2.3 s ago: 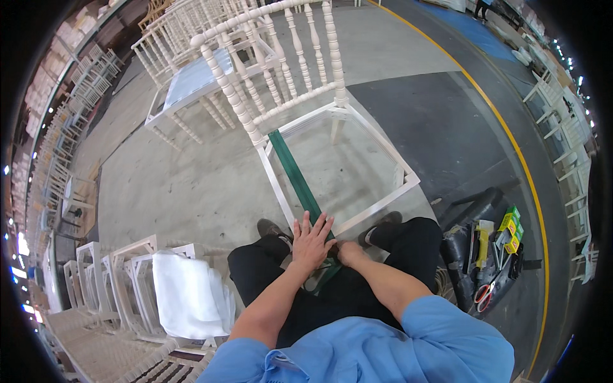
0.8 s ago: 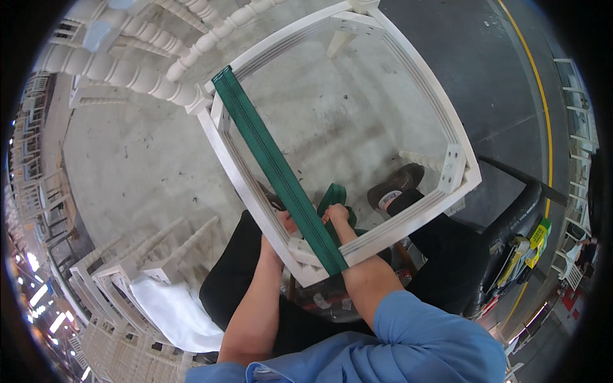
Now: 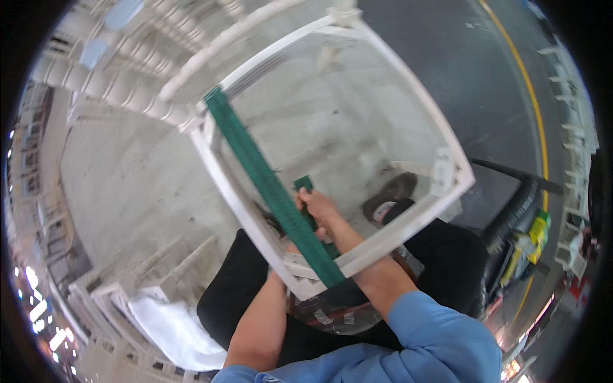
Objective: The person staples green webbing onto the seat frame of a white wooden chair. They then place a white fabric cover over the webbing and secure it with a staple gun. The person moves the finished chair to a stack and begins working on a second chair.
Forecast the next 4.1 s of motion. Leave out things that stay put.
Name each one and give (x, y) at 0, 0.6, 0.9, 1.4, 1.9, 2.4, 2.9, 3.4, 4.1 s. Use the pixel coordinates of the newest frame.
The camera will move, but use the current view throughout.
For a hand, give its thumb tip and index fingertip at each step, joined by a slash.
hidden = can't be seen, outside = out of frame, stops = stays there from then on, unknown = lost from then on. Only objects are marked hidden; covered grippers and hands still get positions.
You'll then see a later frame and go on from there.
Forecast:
green webbing strap: (270, 187) (270, 156) (280, 153) (299, 145) (300, 140) (299, 139) (309, 145) (286, 166) (280, 159)
yellow pneumatic staple gun: (515, 257) (515, 257) (509, 250) (426, 297) (381, 266) (375, 273) (437, 299) (438, 310) (383, 262)
left hand: (311, 229)/(312, 231) (308, 195)/(317, 190) (324, 204)/(325, 204) (337, 202)/(338, 210) (336, 197)/(338, 204) (337, 198)/(339, 202) (320, 209)/(321, 208) (361, 249)/(354, 241) (322, 209)/(334, 210)
right hand: (297, 187)/(290, 200) (510, 245)/(514, 242) (503, 250)/(510, 238) (412, 296)/(417, 268) (364, 267)/(370, 247) (357, 274)/(365, 254) (414, 291)/(417, 278) (419, 302)/(420, 282) (363, 258)/(374, 253)

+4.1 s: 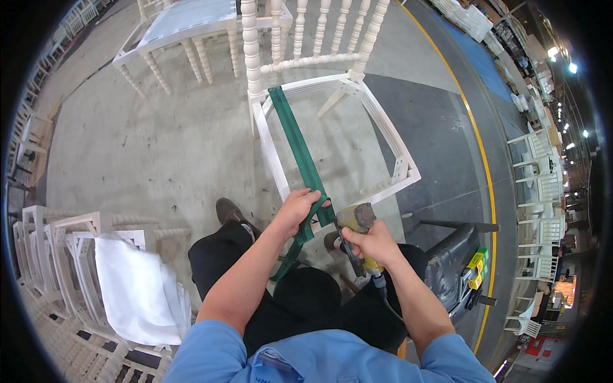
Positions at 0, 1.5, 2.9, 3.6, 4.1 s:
green webbing strap: (301, 153) (295, 154) (266, 180) stops
long green webbing strap: hidden hidden (292, 275) (296, 232) (301, 240)
yellow pneumatic staple gun: (357, 230) (450, 274) (450, 266) stops
red and white scissors: hidden hidden (313, 259) (405, 240) (455, 297)
left hand: (320, 191)/(324, 198) (306, 202)/(317, 202) (250, 241)/(263, 244) (295, 238)/(299, 233) (305, 233)/(292, 234)
right hand: (341, 230)/(347, 234) (455, 259)/(447, 262) (323, 268)/(322, 246) (388, 244)/(402, 233) (449, 293)/(456, 288)

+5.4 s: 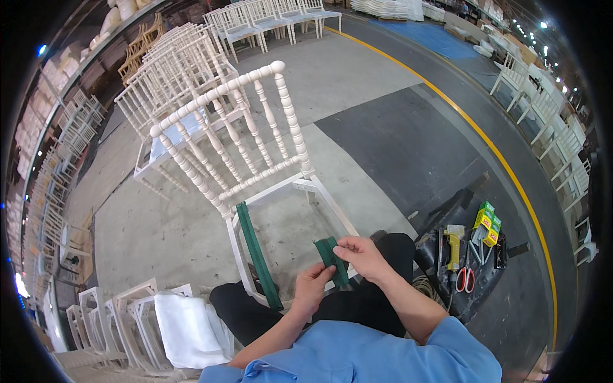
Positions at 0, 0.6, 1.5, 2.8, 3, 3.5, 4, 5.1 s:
long green webbing strap: (332, 259) (329, 268) (318, 235) (322, 222) stops
yellow pneumatic staple gun: (452, 246) (452, 246) (452, 246) (452, 246) (452, 246) (455, 250) (425, 202) (310, 183)
left hand: (331, 266)/(334, 264) (316, 256)/(318, 259) (296, 202)/(295, 202) (300, 195)/(296, 179) (293, 200)/(289, 183) (294, 197)/(293, 181) (298, 195)/(297, 181) (300, 199)/(304, 183)
right hand: (335, 251)/(331, 251) (333, 258)/(331, 251) (332, 273)/(329, 258) (307, 190)/(306, 177) (376, 204)/(375, 197) (451, 258)/(458, 254) (413, 203)/(417, 197) (298, 179)/(305, 183)

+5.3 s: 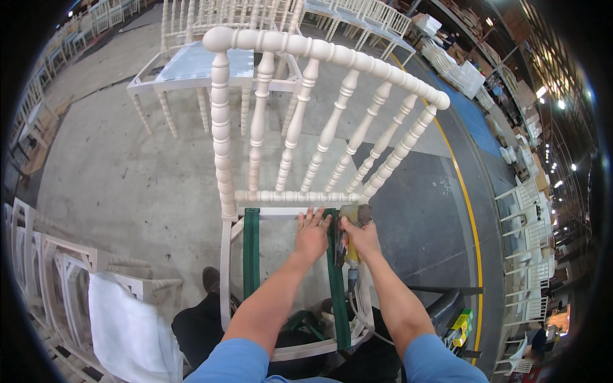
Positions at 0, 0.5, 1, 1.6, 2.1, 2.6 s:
long green webbing strap: (337, 280) (338, 285) (338, 285) (338, 285) (345, 283) (312, 292)
yellow pneumatic staple gun: (351, 230) (349, 227) (344, 228) (348, 228) (412, 266) (450, 341)
left hand: (323, 230)/(330, 213) (330, 237)/(326, 236) (327, 237)/(324, 237) (329, 238)/(324, 238) (348, 279)/(351, 281) (317, 339)/(323, 344)
right hand: (342, 217)/(342, 222) (338, 216)/(338, 223) (332, 218)/(333, 225) (337, 218)/(338, 226) (398, 250)/(398, 251) (448, 324)/(442, 324)

